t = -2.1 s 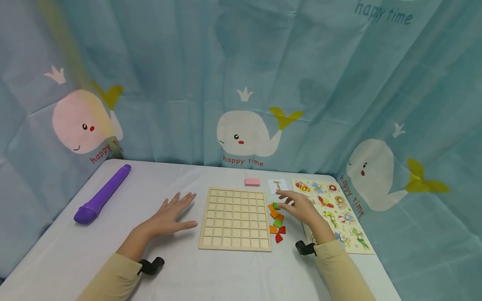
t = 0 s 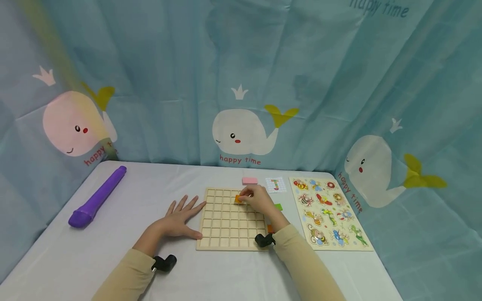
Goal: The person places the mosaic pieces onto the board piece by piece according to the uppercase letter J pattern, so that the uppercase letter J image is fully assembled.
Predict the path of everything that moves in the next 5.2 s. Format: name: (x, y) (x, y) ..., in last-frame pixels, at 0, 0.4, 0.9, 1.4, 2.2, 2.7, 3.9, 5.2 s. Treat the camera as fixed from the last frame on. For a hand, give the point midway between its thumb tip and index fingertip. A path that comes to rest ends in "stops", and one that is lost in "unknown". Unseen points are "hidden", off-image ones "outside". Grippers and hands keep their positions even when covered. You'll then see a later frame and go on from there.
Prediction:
orange square tile: (238, 199) (231, 199) (227, 198) stops
orange square tile: (272, 213) (272, 213) (272, 213) (272, 213) (272, 213) (272, 213) (272, 212) (244, 198)
right hand: (234, 199) (227, 198) (222, 198) (223, 196) (247, 197) (258, 204) (265, 211) (240, 197)

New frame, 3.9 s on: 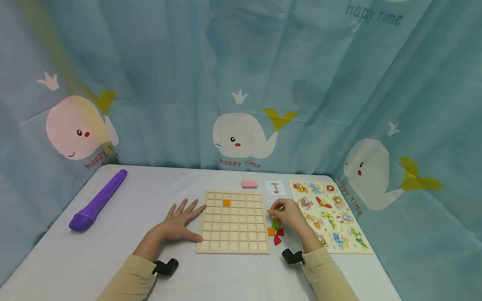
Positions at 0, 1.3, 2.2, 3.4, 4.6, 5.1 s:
orange square tile: (272, 215) (244, 200) stops
green square tile: (278, 209) (278, 209) hidden (278, 211) (274, 205) (259, 199)
right hand: (265, 213) (240, 200) (241, 196) (269, 205) (269, 208) (255, 200)

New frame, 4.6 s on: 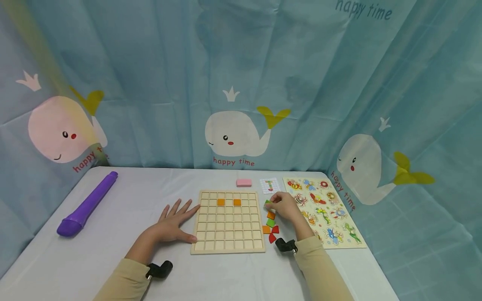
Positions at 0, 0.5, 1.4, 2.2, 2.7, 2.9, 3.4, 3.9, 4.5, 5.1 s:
green square tile: (268, 203) (253, 198) (231, 199) stops
orange square tile: (271, 216) (271, 216) (271, 216) (271, 216) hidden hidden hidden (271, 216) (271, 215) (260, 208)
right hand: (264, 206) (250, 199) (226, 199) (224, 198) (236, 200) (244, 200) (255, 209) (264, 217) (266, 217) (255, 211)

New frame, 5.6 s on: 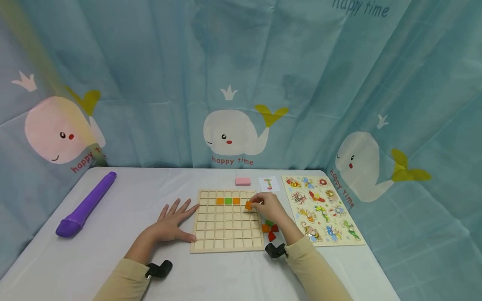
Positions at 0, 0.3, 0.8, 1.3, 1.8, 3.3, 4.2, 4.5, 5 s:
orange square tile: (249, 206) (241, 206) (230, 209) stops
green square tile: (270, 222) hidden hidden hidden hidden (270, 222) (269, 218) (264, 211) (248, 203)
right hand: (244, 205) (237, 205) (227, 208) (223, 207) (228, 205) (263, 220) (264, 218) (260, 211) (243, 203)

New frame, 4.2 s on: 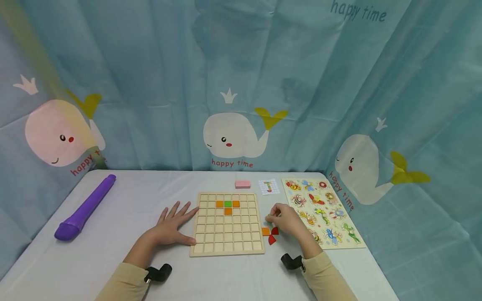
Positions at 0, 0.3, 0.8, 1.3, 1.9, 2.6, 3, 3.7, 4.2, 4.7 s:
green square tile: (269, 221) (264, 213) (248, 206) (236, 210) (229, 217) stops
orange square tile: (266, 232) (266, 232) (266, 232) (266, 232) (266, 232) (266, 232) (266, 232) (265, 230) (265, 226) (257, 219)
right hand: (264, 220) (260, 213) (243, 205) (230, 210) (224, 217) (227, 213) (241, 208) (258, 231) (260, 230) (252, 221)

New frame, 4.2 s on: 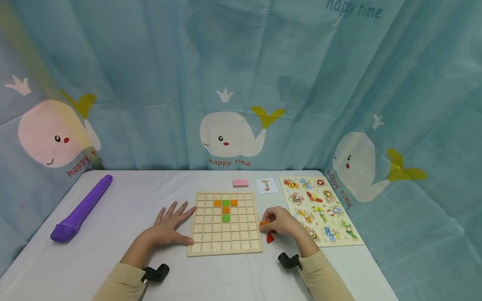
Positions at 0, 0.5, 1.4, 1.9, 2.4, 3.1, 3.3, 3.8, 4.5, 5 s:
orange square tile: (263, 225) (254, 218) (228, 224) stops
red quarter-circle tile: (273, 232) (273, 232) (273, 232) (273, 232) (273, 232) (273, 232) (273, 230) (273, 228) (258, 219) (238, 228)
right hand: (258, 228) (249, 219) (224, 224) (220, 227) (236, 220) (265, 226) (268, 230) (268, 232) (250, 223) (232, 229)

